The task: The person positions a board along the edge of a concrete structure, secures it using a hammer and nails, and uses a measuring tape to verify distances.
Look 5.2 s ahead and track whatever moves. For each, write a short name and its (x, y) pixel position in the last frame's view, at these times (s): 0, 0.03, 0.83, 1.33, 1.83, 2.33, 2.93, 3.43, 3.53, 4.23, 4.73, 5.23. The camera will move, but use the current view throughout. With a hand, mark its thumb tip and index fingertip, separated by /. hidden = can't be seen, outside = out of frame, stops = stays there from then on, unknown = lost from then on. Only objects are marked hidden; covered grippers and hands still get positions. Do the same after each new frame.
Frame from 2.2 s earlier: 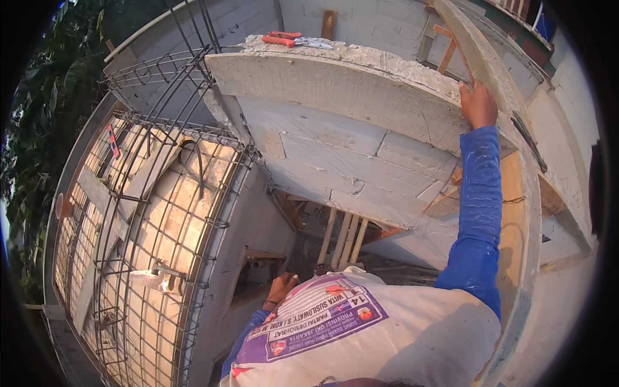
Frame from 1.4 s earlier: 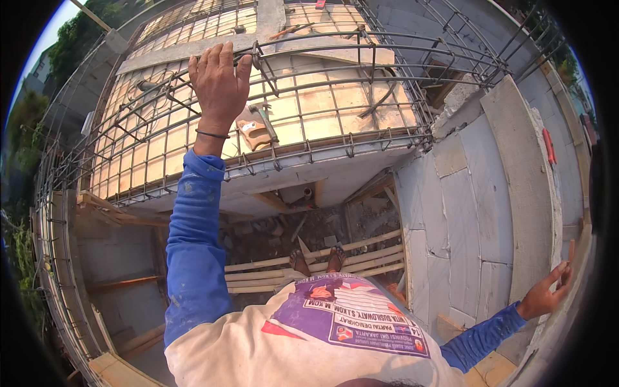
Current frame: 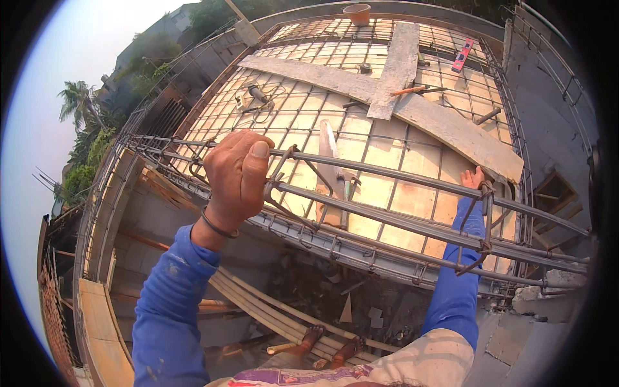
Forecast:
long cement-stained wooden board: (401, 103) (402, 104) (382, 95) (244, 105) (54, 235) (54, 290) (149, 286) (183, 287) (199, 276) (289, 225) (258, 234) (274, 236)
claw hammer with green handle: (346, 193) (346, 193) (346, 193) (346, 193) (346, 193) (346, 193) (346, 193) (346, 193) (346, 193) (346, 193) (346, 193) (362, 203)
left hand: (260, 144)/(267, 153) (262, 143)/(268, 152) (269, 148)/(274, 156) (286, 139)/(284, 152) (297, 139)/(295, 149) (292, 138)/(289, 126) (329, 268)/(340, 270) (326, 240)/(325, 244) (329, 231)/(327, 233) (367, 217)/(363, 210) (351, 209)/(356, 210) (379, 210)/(375, 205)
right hand: (477, 167)/(472, 169) (478, 165)/(473, 168) (474, 152)/(469, 154) (449, 183)/(441, 178) (413, 230)/(405, 223) (436, 326)/(429, 312) (411, 347)/(402, 334) (423, 345)/(413, 331) (432, 346)/(421, 333) (441, 351)/(430, 341) (460, 347)/(454, 330) (453, 344)/(444, 327)

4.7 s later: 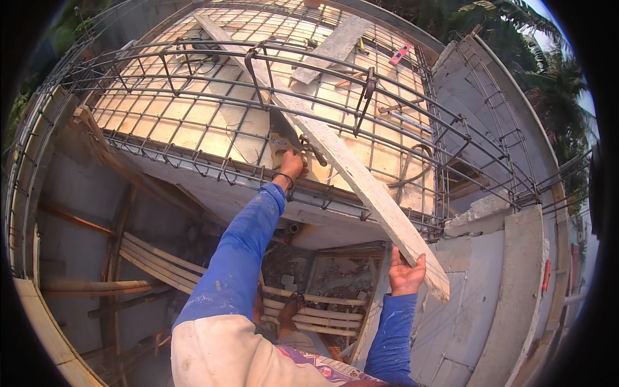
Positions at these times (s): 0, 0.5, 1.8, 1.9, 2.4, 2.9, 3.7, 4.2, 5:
long cement-stained wooden board: (314, 131) (310, 136) (328, 171) (332, 167) (326, 151) (324, 152) (315, 130) stops
claw hammer with green handle: (311, 148) (303, 152) (407, 250) (406, 248) (399, 249) (400, 253) (346, 199) (330, 209) (352, 194)
left hand: (300, 153)/(303, 155) (313, 161)/(308, 157) (369, 258)/(381, 244) (375, 259)/(384, 244) (366, 202)/(362, 189) (335, 166)/(333, 153) (348, 153)/(349, 149) stops
right hand: (424, 253)/(413, 243) (417, 252)/(404, 242) (403, 253)/(386, 243) (411, 254)/(392, 244) (405, 240)/(398, 241) (398, 241)/(394, 238) (348, 219)/(356, 207) (343, 219)/(349, 204) (356, 216)/(364, 206)

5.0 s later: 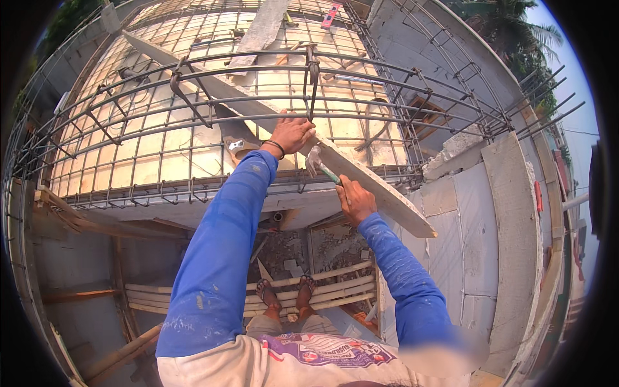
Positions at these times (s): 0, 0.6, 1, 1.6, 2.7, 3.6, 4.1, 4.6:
long cement-stained wooden board: (271, 120) (266, 119) (252, 134) (256, 136) (250, 130) (229, 118) (226, 114) (245, 124)
claw hammer with green handle: (328, 171) (331, 160) (338, 161) (319, 164) (309, 162) (316, 157) (325, 159) (320, 158)
left hand: (312, 131)/(313, 124) (309, 141)/(305, 129) (279, 173)/(286, 161) (303, 179)/(296, 168) (301, 180)/(299, 176) (302, 176)/(299, 163) stops
right hand: (339, 190)/(343, 177) (339, 178)/(344, 170) (344, 169)/(353, 169) (327, 179)/(335, 171) (323, 162)/(328, 159) (328, 161)/(334, 154) (332, 157)/(341, 149) (335, 160)/(338, 155)

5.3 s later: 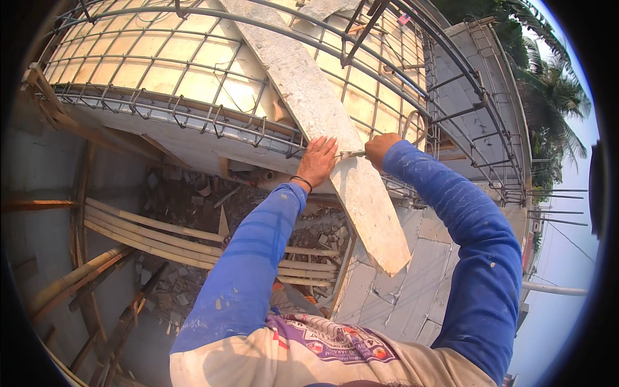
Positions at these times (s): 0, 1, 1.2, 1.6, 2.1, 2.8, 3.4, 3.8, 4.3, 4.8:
long cement-stained wooden board: (311, 100) (312, 95) (316, 100) (322, 105) (326, 102) (328, 111) (335, 121) (333, 111) (328, 101) (322, 96)
claw hammer with green handle: (354, 154) (364, 157) (354, 154) (362, 160) (365, 149) (364, 143) (382, 148) (379, 140) (379, 146) (377, 186)
small metal nail: hidden hidden hidden hidden hidden hidden (364, 152) (355, 145) (333, 142) (335, 154)
left hand: (334, 159)/(337, 143) (332, 161)/(334, 145) (325, 160)/(330, 143) (326, 158)/(330, 148) (326, 156)/(329, 146) (317, 156)/(320, 143) (317, 154)/(322, 143) (322, 154)/(324, 145) (333, 146)/(324, 134) (334, 162)/(332, 157)
right hand: (375, 155)/(380, 156) (375, 169)/(369, 158) (351, 161)/(354, 151) (375, 124)/(370, 132) (359, 108)/(359, 124) (371, 101)/(359, 118) (404, 107)/(397, 117) (406, 105)/(401, 118) (408, 111)/(402, 119) (373, 146)/(375, 154)

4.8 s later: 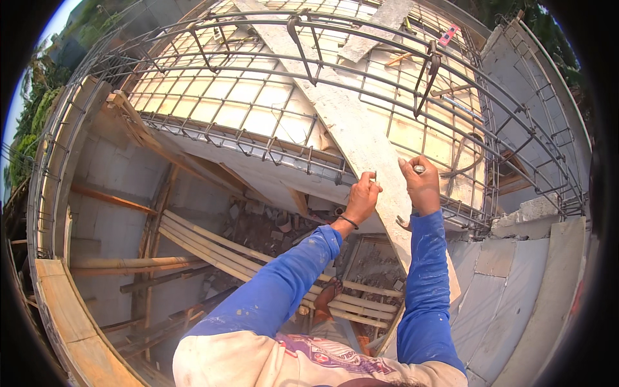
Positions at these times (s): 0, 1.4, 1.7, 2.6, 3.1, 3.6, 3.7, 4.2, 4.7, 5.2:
long cement-stained wooden board: (348, 121) (327, 132) (322, 148) (318, 178) (323, 179) (329, 188) (322, 187) (281, 163) stops
claw hammer with green handle: (411, 205) (438, 344) (421, 336) hidden hidden outside outside outside hidden hidden
left hand: (374, 185)/(373, 180) (353, 186)/(353, 207) (306, 146)/(321, 165) (332, 195)/(340, 213) (339, 205)/(341, 213) (330, 205)/(325, 213) (323, 208)/(320, 223) (251, 253)/(253, 263) (232, 276)/(237, 287) (239, 285)/(242, 293)
right hand: (402, 163)/(408, 172) (415, 325)/(419, 314) (411, 340)/(415, 331) (406, 374)/(404, 369) (404, 358)/(405, 349) outside unknown

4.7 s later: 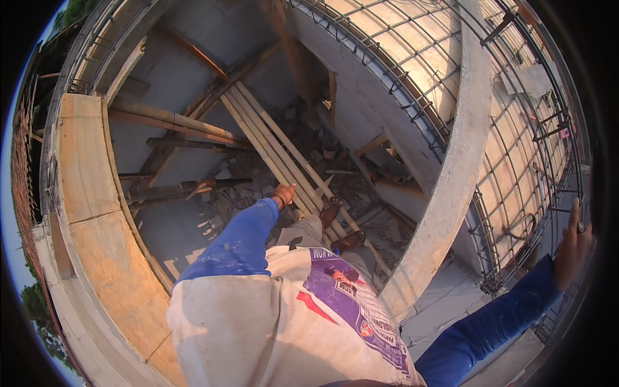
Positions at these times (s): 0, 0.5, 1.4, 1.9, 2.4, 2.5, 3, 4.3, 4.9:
claw hammer with green handle: hidden hidden hidden hidden hidden (574, 219) (570, 208) (385, 186) (370, 202)
left hand: (293, 184)/(290, 197) (295, 195)/(292, 205) (294, 202)/(294, 208) (284, 156)/(285, 160) (300, 85)/(301, 92) (328, 67)/(328, 74) (391, 47)/(390, 48) (425, 118)/(431, 101) (460, 113)/(448, 114)
right hand: (575, 224)/(583, 205) (571, 180)/(581, 185) (565, 165)/(575, 170) (569, 164)/(574, 171) (569, 192)/(568, 210) (570, 193)/(569, 210) (571, 183)/(570, 202) (425, 221)/(424, 209) (412, 242)/(412, 236)

